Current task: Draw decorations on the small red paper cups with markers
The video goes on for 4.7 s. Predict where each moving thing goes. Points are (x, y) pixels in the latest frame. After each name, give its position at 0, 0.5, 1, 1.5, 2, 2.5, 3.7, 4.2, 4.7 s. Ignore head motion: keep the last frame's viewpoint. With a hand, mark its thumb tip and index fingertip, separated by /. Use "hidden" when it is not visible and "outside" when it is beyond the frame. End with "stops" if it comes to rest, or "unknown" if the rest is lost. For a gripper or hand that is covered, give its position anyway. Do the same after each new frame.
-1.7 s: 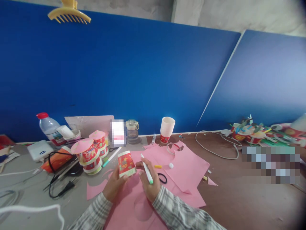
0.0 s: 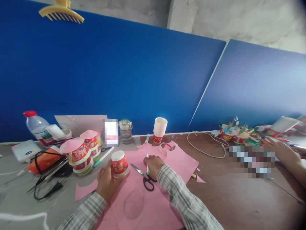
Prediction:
white marker with green end: (148, 165) (146, 160) (135, 179) (143, 162) (139, 167) (147, 156) (129, 159) stops
yellow marker cap: hidden (137, 164) (125, 177) (124, 178) (123, 179) (133, 157) (128, 149) stops
white marker with yellow end: (106, 155) (106, 155) (106, 155) (106, 155) (106, 155) (106, 155) (105, 153) (135, 169) (153, 153)
green marker cap: (97, 164) (97, 164) (97, 164) (97, 164) (97, 164) (97, 164) (98, 160) (119, 176) (102, 164)
right hand: (150, 169)/(144, 165) (140, 163)/(136, 155) (129, 181)/(122, 170) (141, 162)/(133, 165) (134, 167)/(128, 171) (143, 155)/(136, 154) (140, 161)/(138, 154) (131, 174)/(126, 165) (147, 150)/(144, 147)

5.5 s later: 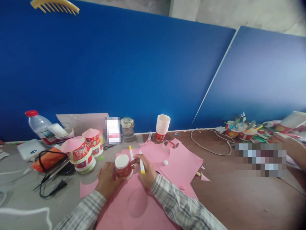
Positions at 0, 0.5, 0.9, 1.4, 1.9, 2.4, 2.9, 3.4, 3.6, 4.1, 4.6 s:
white marker with yellow end: (142, 165) (146, 170) (140, 172) stops
green marker cap: (111, 184) (116, 199) stops
left hand: (124, 178)/(119, 167) (119, 172)/(122, 162) (120, 175)/(123, 164) (120, 174)/(123, 162) stops
right hand: (135, 164)/(134, 159) (146, 167)/(135, 164) (137, 171)/(132, 169) (137, 171)/(131, 171) (137, 169)/(132, 169) stops

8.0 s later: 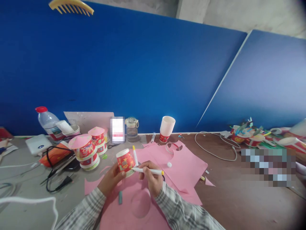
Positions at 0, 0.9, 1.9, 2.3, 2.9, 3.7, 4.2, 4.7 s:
right hand: (144, 167)/(140, 169) (147, 164)/(142, 167) (139, 171)/(135, 169) stops

